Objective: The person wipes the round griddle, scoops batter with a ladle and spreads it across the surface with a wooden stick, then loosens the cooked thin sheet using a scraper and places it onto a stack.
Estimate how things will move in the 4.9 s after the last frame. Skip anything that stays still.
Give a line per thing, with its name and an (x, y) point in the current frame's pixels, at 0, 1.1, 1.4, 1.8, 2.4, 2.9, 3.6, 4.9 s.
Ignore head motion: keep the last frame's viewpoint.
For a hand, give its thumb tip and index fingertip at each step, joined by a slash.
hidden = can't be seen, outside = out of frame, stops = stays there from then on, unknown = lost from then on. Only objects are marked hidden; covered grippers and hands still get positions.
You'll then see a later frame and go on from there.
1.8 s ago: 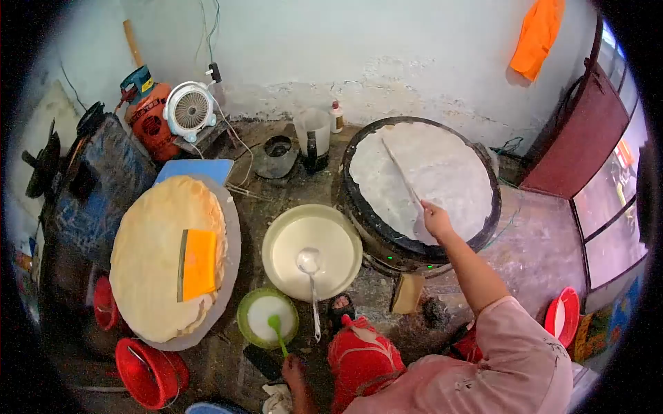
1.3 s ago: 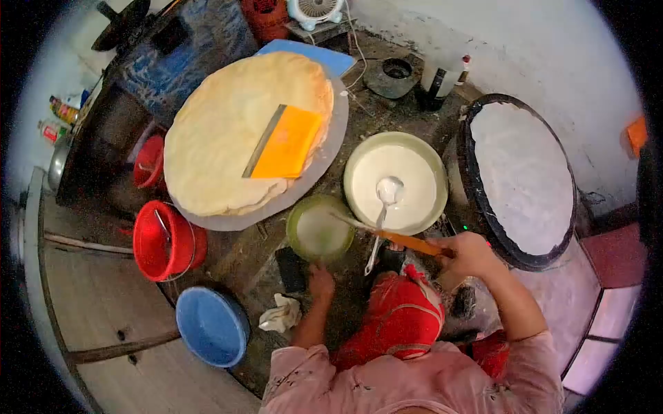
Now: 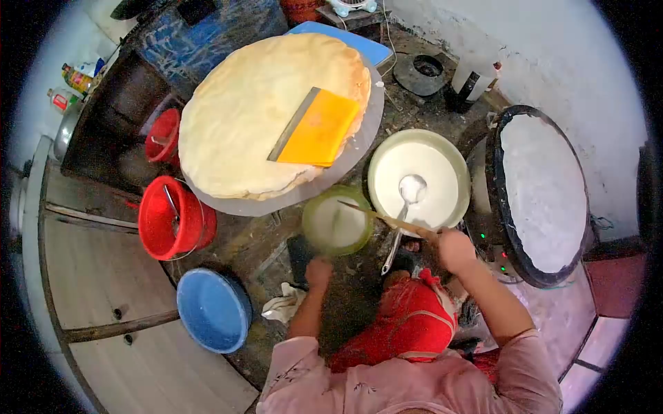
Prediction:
long wooden spreading stick: (398, 223) (442, 193) (443, 207) stops
green plastic spoon: (331, 234) (334, 245) (334, 249) (333, 255) stops
white cloth: (284, 304) (284, 304) (284, 304) (284, 304) (287, 306) (303, 352) outside hidden
left hand: (326, 258)/(327, 261) (334, 260)/(321, 253) (354, 251)/(347, 232) (342, 171)/(316, 140) (299, 307)/(293, 300) (299, 292)/(300, 289) outside unknown
right hand: (438, 246)/(427, 238) (460, 243)/(463, 226) (450, 243)/(457, 225) (439, 292)/(438, 281) (445, 342)/(445, 336) (442, 345)/(442, 336) outside outside

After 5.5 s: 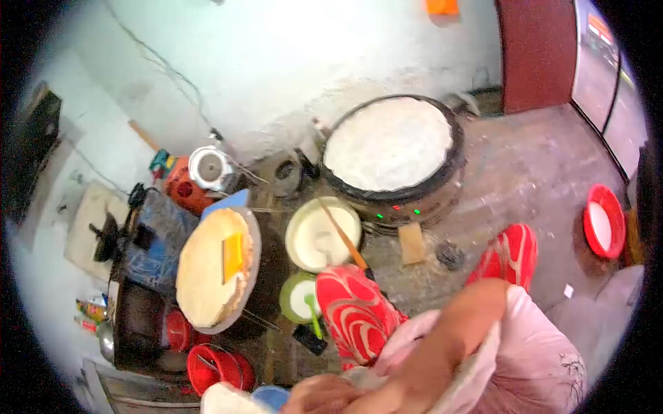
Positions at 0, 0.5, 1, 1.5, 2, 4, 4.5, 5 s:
white cloth: (461, 383) (353, 370) (333, 370) (327, 368) stops
orange scraper with metal blade: (233, 257) (233, 257) (233, 257) (233, 254) (297, 231) hidden hidden (441, 99)
left hand: (376, 388)/(380, 335) (325, 377)/(352, 333) (326, 371)/(317, 367) (245, 265)/(226, 258) (282, 252)/(274, 238) unknown
right hand: (445, 389)/(409, 390) (398, 389)/(358, 388) (361, 310)/(349, 304) (375, 295)/(365, 291) (336, 242)/(323, 216) unknown

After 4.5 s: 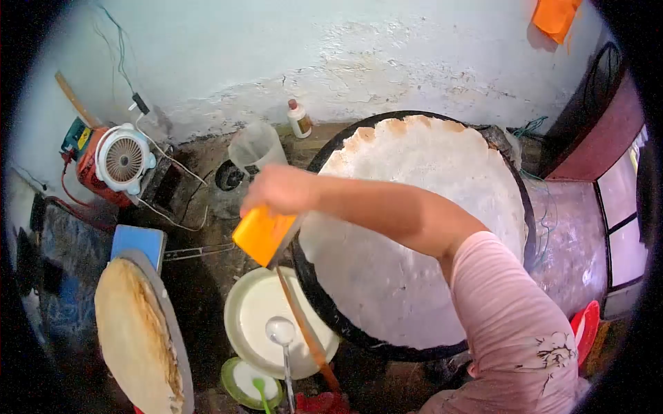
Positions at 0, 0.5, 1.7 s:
orange scraper with metal blade: hidden (545, 194) outside

